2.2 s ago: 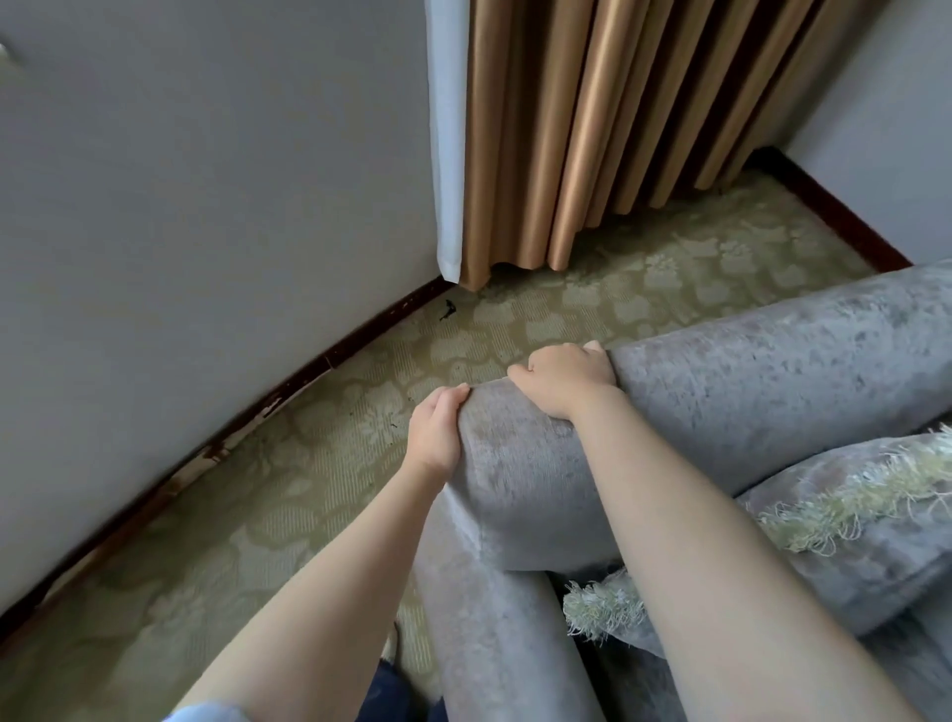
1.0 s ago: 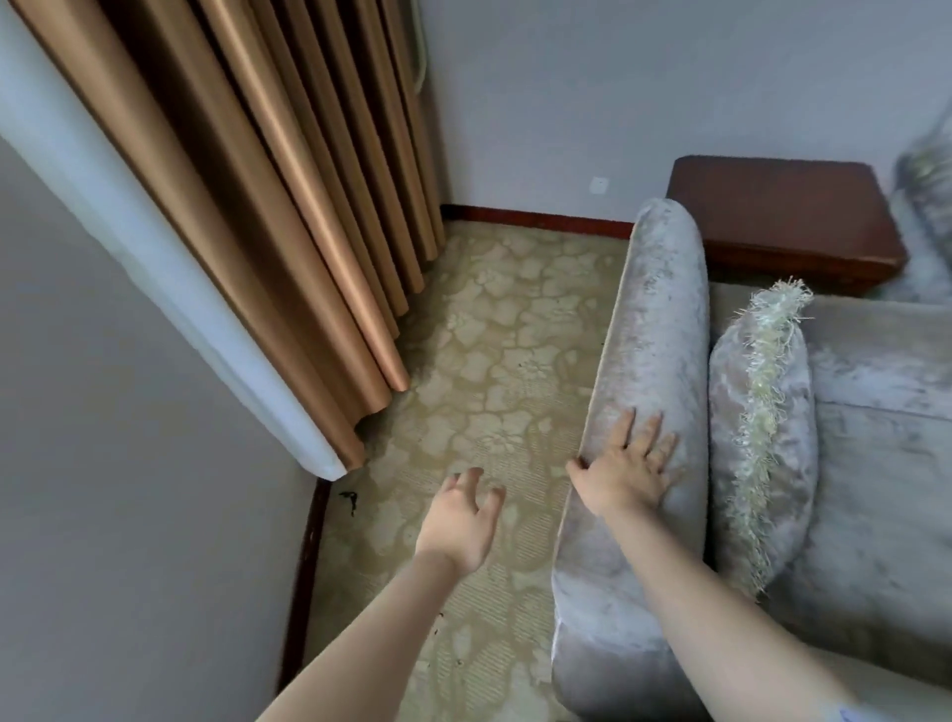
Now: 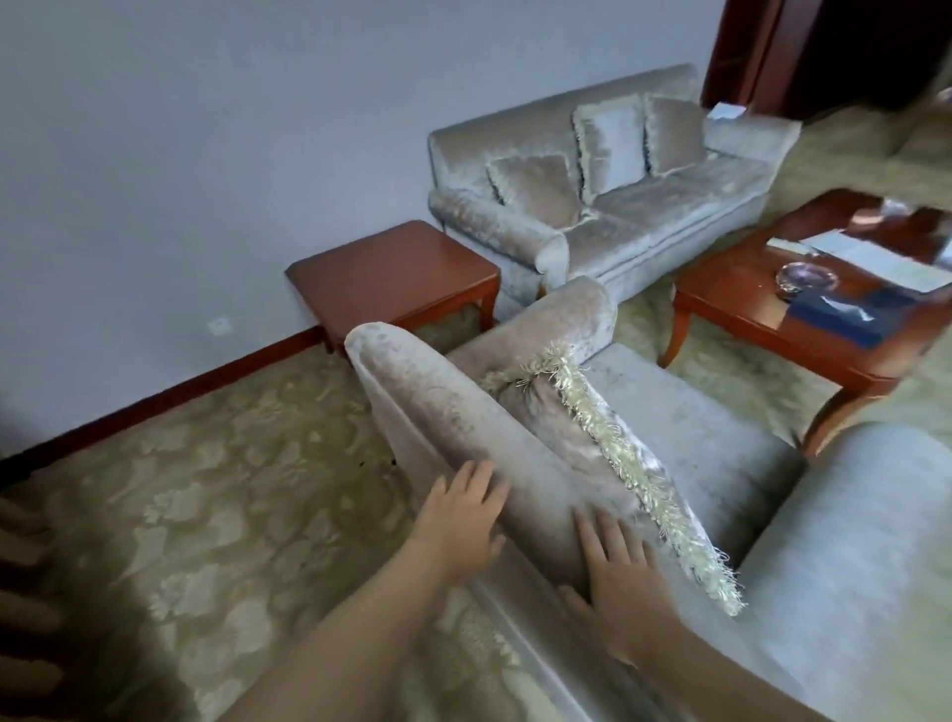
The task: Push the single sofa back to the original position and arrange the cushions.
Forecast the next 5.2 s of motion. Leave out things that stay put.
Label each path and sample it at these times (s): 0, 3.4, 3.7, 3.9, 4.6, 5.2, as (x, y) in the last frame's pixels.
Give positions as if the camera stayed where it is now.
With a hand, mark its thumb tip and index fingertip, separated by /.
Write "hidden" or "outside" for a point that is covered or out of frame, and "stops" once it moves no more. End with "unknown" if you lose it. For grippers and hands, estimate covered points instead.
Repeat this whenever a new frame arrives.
grey velvet armchair: (632, 499) (568, 399) (572, 431) (594, 468) stops
left hand: (501, 529)/(505, 471) (381, 308)/(387, 309) (380, 313)/(384, 317) (385, 309)/(382, 314) (417, 329)/(427, 318) (607, 516)/(610, 492)

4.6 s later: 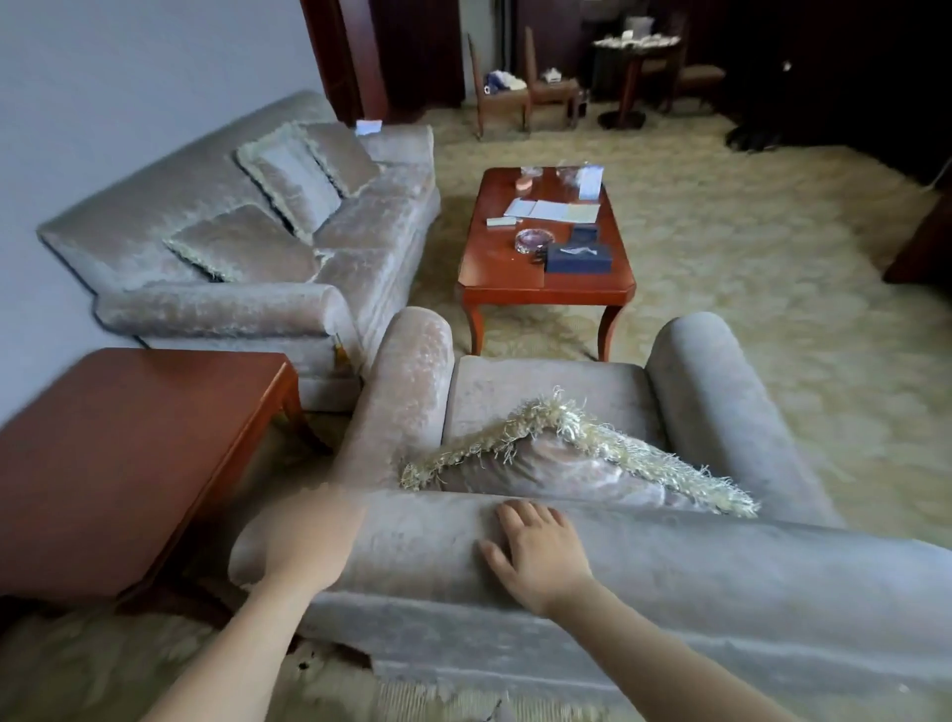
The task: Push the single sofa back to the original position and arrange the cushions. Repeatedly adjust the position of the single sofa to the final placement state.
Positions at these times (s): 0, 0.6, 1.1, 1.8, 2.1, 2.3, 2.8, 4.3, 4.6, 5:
grey velvet armchair: (573, 499) (573, 499) (573, 499) (573, 499) (573, 499) (573, 499) (538, 485) (675, 389) (675, 389) (649, 392)
left hand: (352, 502)/(339, 477) (757, 534)/(704, 508) (739, 535)/(673, 514) (762, 538)/(724, 609) (806, 533)/(840, 671) (816, 532)/(873, 669) (797, 535)/(854, 637) (770, 416)/(741, 462) (726, 387)/(722, 423) (722, 393)/(714, 424)
right hand: (484, 536)/(500, 514) (843, 570)/(824, 538) outside/(902, 557) (853, 461)/(787, 444) (842, 494)/(777, 488) (834, 479)/(778, 477) (649, 664)/(558, 531) (685, 371)/(669, 368) (698, 367)/(688, 368) (694, 362)/(691, 365)

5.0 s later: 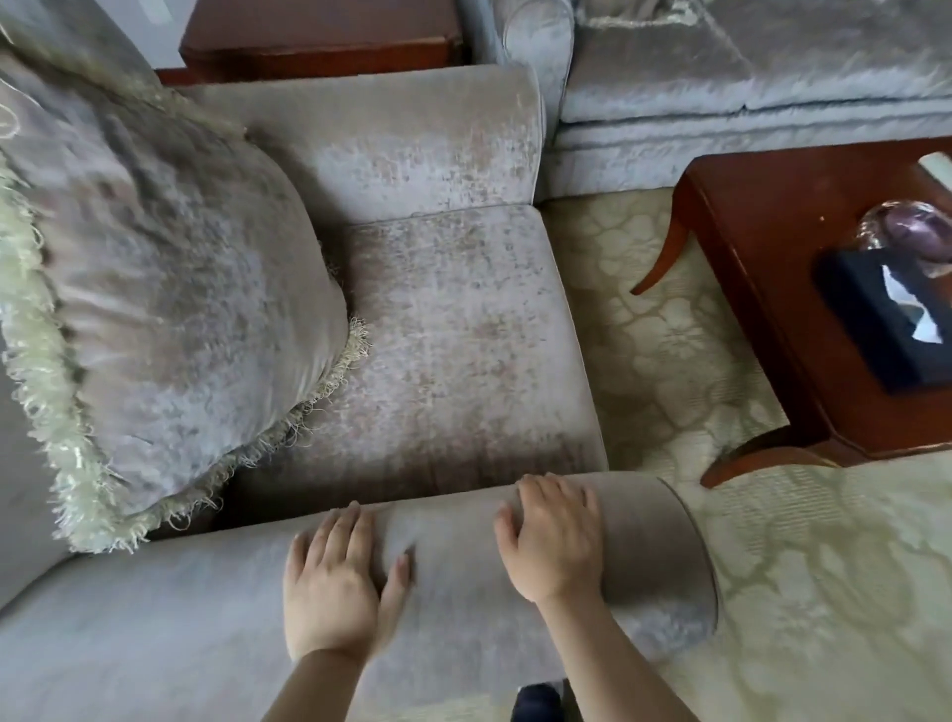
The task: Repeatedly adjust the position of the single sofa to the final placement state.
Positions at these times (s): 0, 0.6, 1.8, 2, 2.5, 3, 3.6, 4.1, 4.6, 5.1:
grey velvet armchair: (372, 387) (354, 409) (305, 373) (305, 373) (305, 373) (305, 373) (305, 373) (305, 373) (305, 373) (347, 363)
left hand: (402, 551)/(364, 543) (403, 590)/(365, 554) (416, 507)/(353, 467) (496, 329)/(389, 306) (619, 70)/(513, 52) outside outside (445, 81)/(456, 132) (477, 130)/(513, 165) (502, 157)/(510, 173)
right hand: (509, 506)/(522, 511) (509, 572)/(527, 539) (571, 511)/(579, 469) (667, 360)/(652, 306) outside outside outside (398, 25)/(350, 43) (409, 139)/(389, 174) (484, 154)/(476, 168)

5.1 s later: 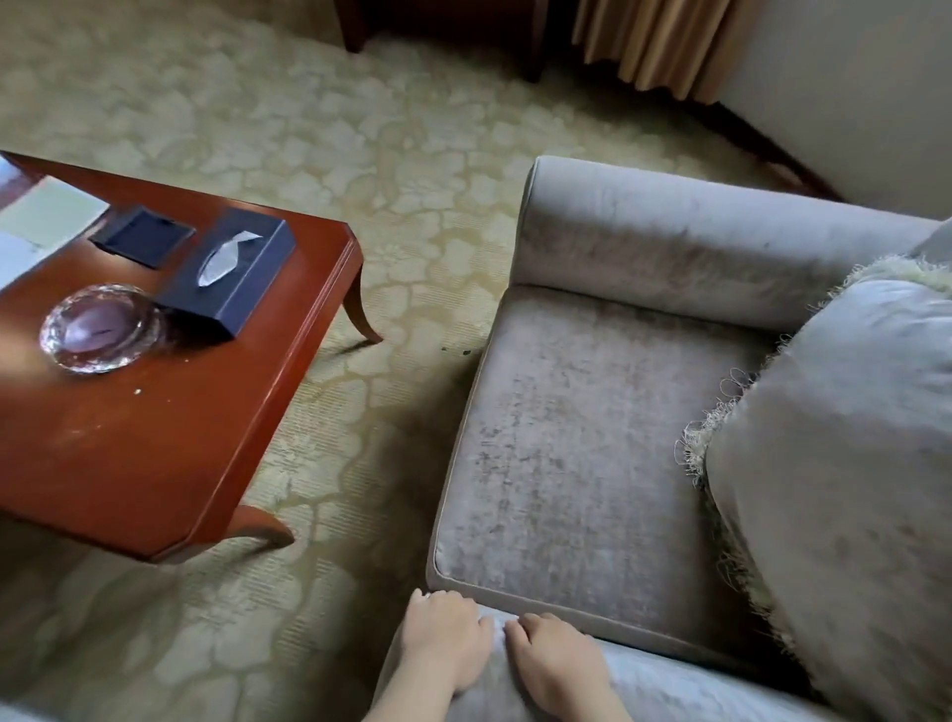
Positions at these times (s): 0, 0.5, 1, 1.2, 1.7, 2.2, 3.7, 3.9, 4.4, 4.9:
grey velvet armchair: (692, 462) (695, 475) (706, 496) (706, 496) (707, 502) (687, 489) (745, 555) (758, 565) (765, 557) (728, 547)
left hand: (481, 606)/(463, 605) (483, 628)/(459, 627) (510, 624)/(470, 584) (710, 705)/(648, 648) outside/(768, 719) outside/(734, 688) outside/(811, 721) outside outside (583, 683)/(546, 648)
right hand: (511, 613)/(514, 629) (513, 635)/(529, 664) (691, 688)/(696, 706) outside outside/(848, 705) outside outside/(897, 706) outside/(893, 707) outside (637, 684)/(634, 676)

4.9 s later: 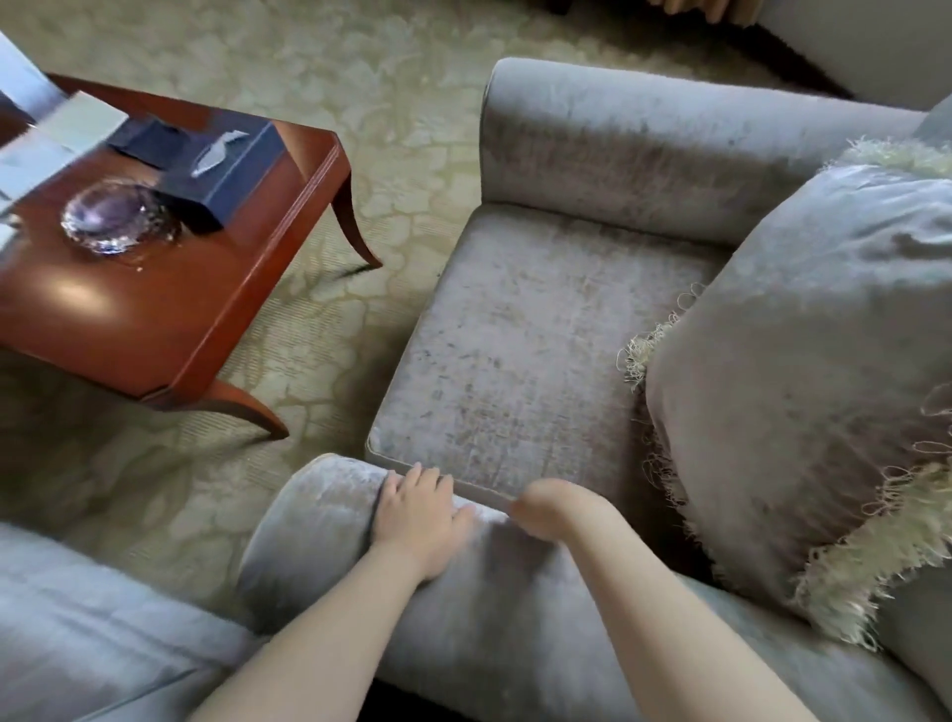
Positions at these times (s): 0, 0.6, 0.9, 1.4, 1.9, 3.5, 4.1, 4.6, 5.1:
grey velvet armchair: (625, 395) (593, 404) (609, 396) (653, 406) (666, 427) (583, 408) (572, 380) (617, 389) (625, 397)
left hand: (469, 498)/(449, 477) (409, 499)/(399, 502) (415, 490)/(405, 494) (752, 624)/(706, 599) (772, 617)/(728, 602) (402, 496)/(376, 495) (408, 510)/(393, 505) (657, 622)/(617, 585) (725, 639)/(663, 605)
right hand: (518, 503)/(526, 507) (438, 499)/(454, 521) (448, 495)/(459, 510) (824, 637)/(816, 643) (795, 615)/(782, 613) (418, 505)/(445, 533) (426, 503)/(439, 528) unknown

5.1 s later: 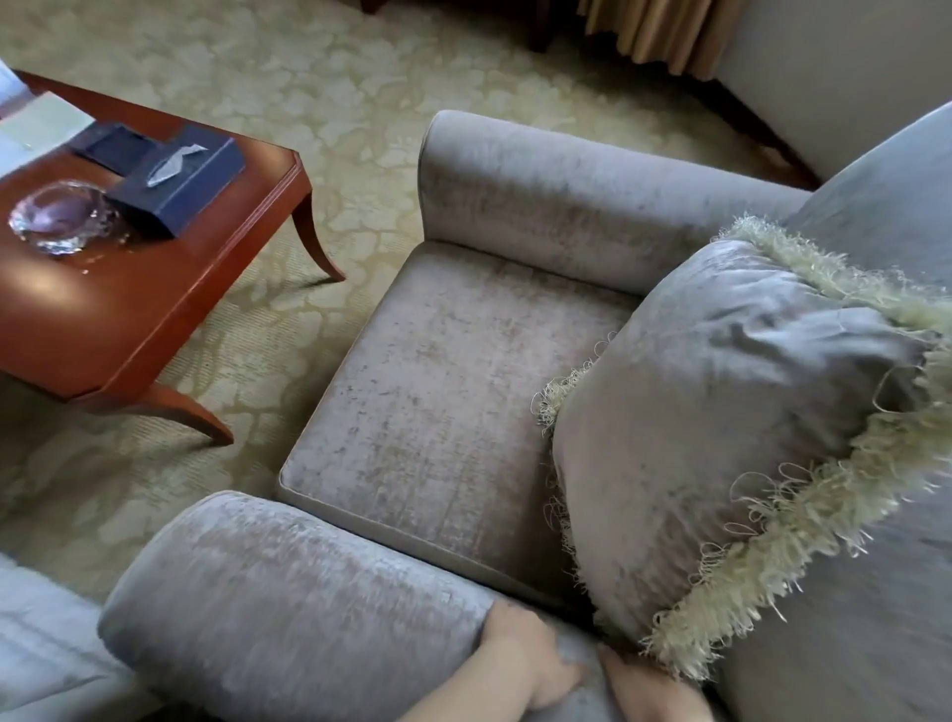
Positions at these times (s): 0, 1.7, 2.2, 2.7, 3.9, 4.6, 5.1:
grey velvet armchair: (535, 424) (587, 433) (587, 433) (587, 433) (799, 394) outside outside
left hand: (583, 655)/(542, 622) outside outside outside outside outside outside

